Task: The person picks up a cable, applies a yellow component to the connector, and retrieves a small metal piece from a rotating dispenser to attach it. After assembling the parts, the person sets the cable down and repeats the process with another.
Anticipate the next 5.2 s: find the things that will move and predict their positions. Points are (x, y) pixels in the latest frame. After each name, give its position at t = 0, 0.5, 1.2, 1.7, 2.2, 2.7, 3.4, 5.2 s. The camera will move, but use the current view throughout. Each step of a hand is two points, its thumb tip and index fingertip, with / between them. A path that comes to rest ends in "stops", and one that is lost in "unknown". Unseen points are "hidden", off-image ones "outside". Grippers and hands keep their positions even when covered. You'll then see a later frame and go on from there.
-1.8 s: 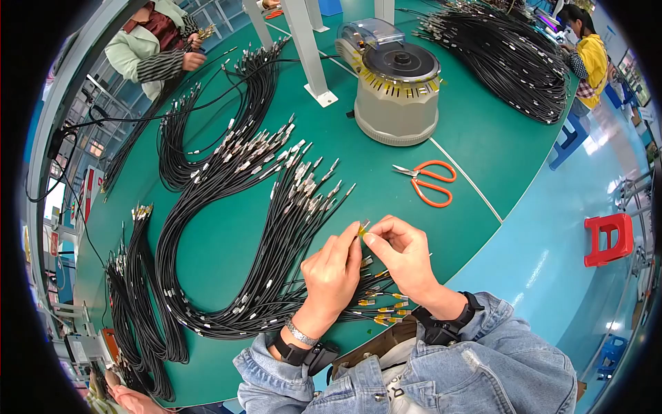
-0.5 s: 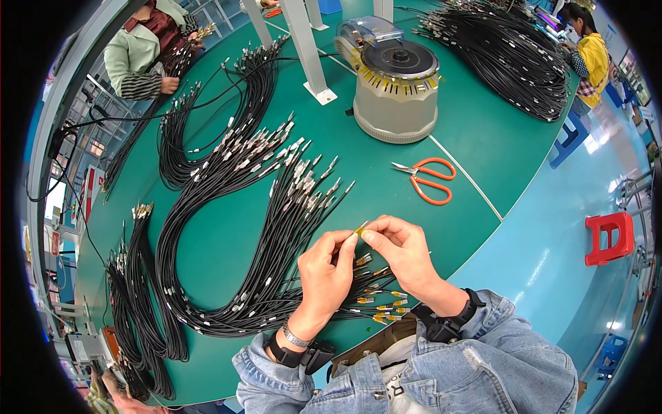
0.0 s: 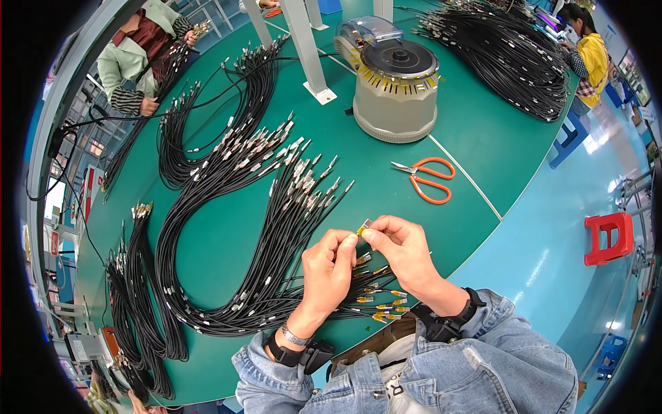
black cable with metal connector: (366, 225) (362, 229) (357, 241) (361, 237) (410, 260) (410, 260) hidden hidden
black cable with metal connector: hidden hidden hidden hidden hidden (335, 213) (380, 223) (386, 217)
yellow tape piece: (361, 231) (357, 236) (359, 238) (364, 235) (423, 253) (423, 253) hidden hidden
yellow tape piece: hidden hidden hidden hidden hidden (444, 65) (397, 227) (379, 226)
left hand: (352, 237)/(355, 242) (347, 237)/(354, 257) (349, 235)/(359, 257) (362, 241)/(368, 247) (374, 256)/(374, 245) (318, 233)/(315, 224) (374, 238)/(371, 227) (369, 238)/(367, 233)
right hand: (367, 236)/(366, 237) (362, 240)/(359, 238) (366, 232)/(360, 231) (369, 232)/(362, 233) (459, 88)/(452, 86) (452, 67)/(447, 75) (401, 233)/(400, 234) (386, 231)/(386, 233)

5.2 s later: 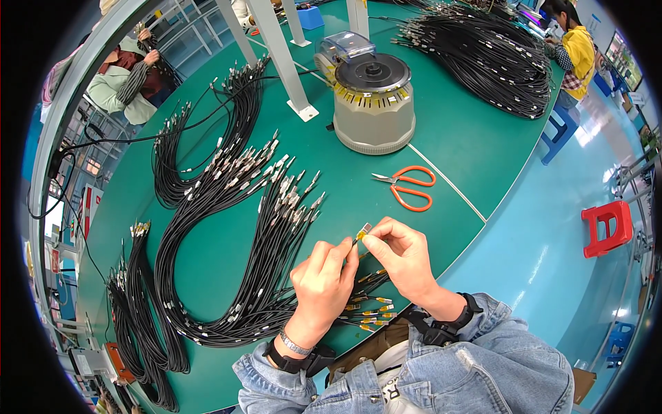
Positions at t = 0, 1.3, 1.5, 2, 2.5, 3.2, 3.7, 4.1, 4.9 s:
black cable with metal connector: (366, 228) (359, 229) (360, 228) (363, 232) (364, 232) (350, 236) (346, 251) (360, 245) (395, 268)
yellow tape piece: (360, 236) (357, 237) (358, 238) (358, 238) (358, 239) (345, 244) (350, 243) (371, 249) (407, 259)
left hand: (351, 248)/(348, 243) (343, 247)/(348, 235) (343, 247)/(347, 235) (351, 247)/(348, 247) (349, 247)/(350, 253) (336, 247)/(350, 268) (338, 244)/(353, 265) (358, 247)/(360, 253) (307, 238)/(300, 240)
right hand: (366, 241)/(367, 243) (367, 244)/(361, 237) (365, 244)/(361, 237) (365, 242)/(361, 244) (363, 244)/(359, 245) (349, 244)/(344, 243) (355, 235)/(348, 239) (368, 240)/(361, 244) (403, 86)/(402, 93)

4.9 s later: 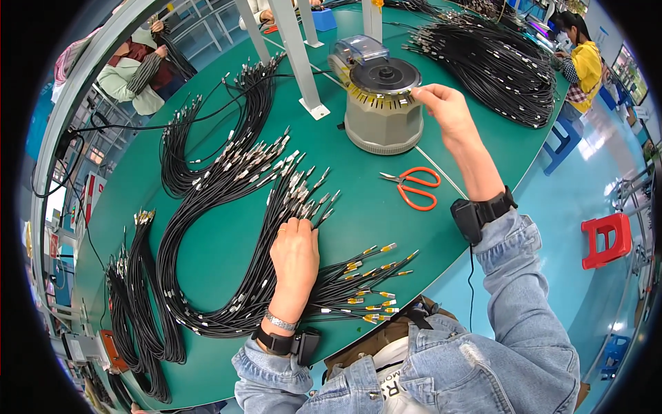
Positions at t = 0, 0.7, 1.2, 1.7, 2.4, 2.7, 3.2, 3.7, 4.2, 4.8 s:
black cable with metal connector: (320, 221) (359, 219) (369, 224) stops
yellow tape piece: (412, 93) (381, 223) (368, 234) stops
left hand: (314, 233)/(308, 234) (354, 231)/(352, 220) (360, 237)/(361, 230) unknown
right hand: (414, 90)/(413, 97) (389, 228)/(392, 232) (374, 239)/(376, 240) (371, 238)/(373, 238) (372, 238)/(375, 239) (373, 238)/(376, 239) (374, 239)/(376, 239) (374, 237)/(374, 238) (374, 237)/(373, 237) (372, 244)/(372, 244)

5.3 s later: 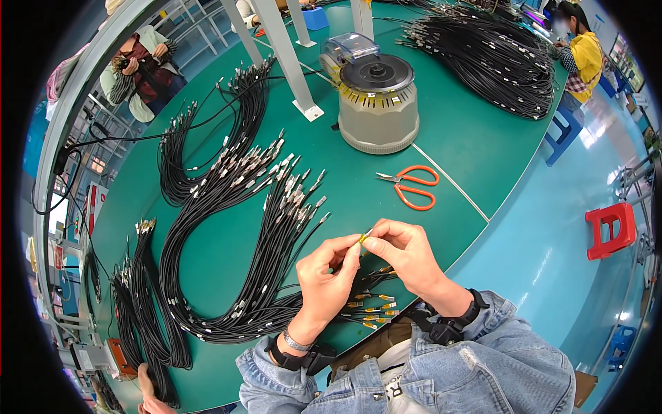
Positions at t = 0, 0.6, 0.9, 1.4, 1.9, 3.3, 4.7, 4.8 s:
black cable with metal connector: (367, 233) (363, 232) (362, 232) (362, 237) (352, 250) (367, 252) hidden hidden
black cable with metal connector: hidden hidden hidden hidden hidden (323, 218) (340, 237) (342, 238)
yellow tape piece: (363, 238) (359, 238) (357, 238) (358, 243) (358, 242) (379, 242) hidden hidden
left hand: (356, 247)/(355, 237) (350, 243)/(353, 245) (348, 243)/(353, 249) (351, 246)/(359, 259) (346, 240)/(356, 261) (327, 235)/(324, 230) (333, 252)/(331, 246) (335, 253)/(332, 247)
right hand: (367, 241)/(363, 244) (366, 241)/(360, 244) (364, 244)/(360, 246) (363, 244)/(361, 243) (365, 237)/(358, 239) (393, 218)/(393, 214) (345, 254)/(347, 257) (345, 251)/(347, 254)

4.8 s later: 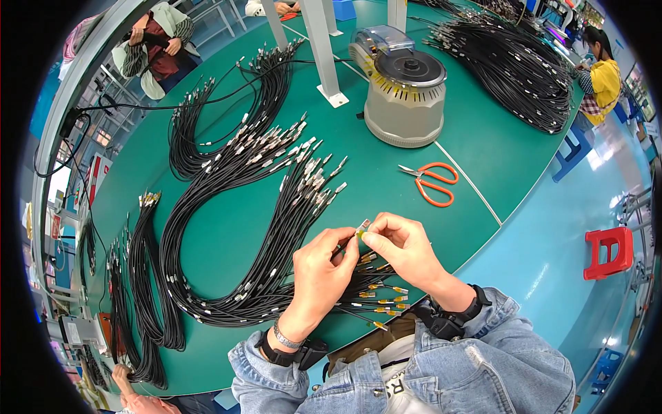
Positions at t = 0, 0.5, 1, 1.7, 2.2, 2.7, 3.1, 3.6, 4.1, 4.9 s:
black cable with metal connector: (363, 226) (364, 225) (366, 226) (361, 223) (357, 224) (355, 225) (358, 226) (360, 227) (360, 227) (353, 234)
yellow tape piece: (361, 234) (359, 233) (360, 233) (359, 233) (354, 232) (355, 234) (355, 234) (355, 233) (355, 234) (348, 242)
left hand: (355, 240)/(352, 233) (355, 241)/(354, 234) (356, 241)/(354, 235) (350, 238)/(355, 224) (349, 240)/(348, 224) (348, 239)/(345, 238) (348, 239)/(348, 242) (349, 238)/(351, 245) (349, 236)/(355, 249) (346, 239)/(352, 261)
right hand: (366, 239)/(366, 243) (366, 237)/(367, 240) (365, 236)/(367, 240) (368, 239)/(365, 237) (363, 240)/(360, 240) (364, 239)/(361, 241) (364, 238)/(361, 241) (364, 236)/(359, 240) (362, 237)/(359, 241) (356, 243)/(352, 239)

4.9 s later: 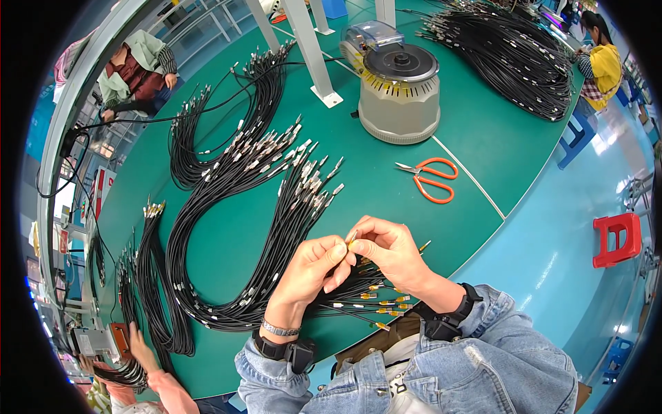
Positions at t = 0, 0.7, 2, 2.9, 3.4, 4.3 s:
black cable with metal connector: (352, 236) (352, 244) (385, 245) hidden hidden hidden
black cable with metal connector: hidden hidden (325, 210) (368, 226) (373, 231) (378, 232)
yellow tape piece: (348, 244) (355, 238) (399, 232) hidden hidden hidden
yellow tape piece: hidden hidden (406, 84) (380, 234) (374, 242) (375, 240)
left hand: (343, 243)/(350, 264) (348, 239)/(357, 258) (312, 230)/(308, 224) (363, 234)/(359, 231) (360, 243)/(359, 245) (360, 248)/(367, 236)
right hand: (353, 246)/(349, 242) (362, 231)/(351, 231) (410, 83)/(409, 89) (386, 244)/(382, 246) (378, 246)/(375, 250) (376, 245)/(374, 251)

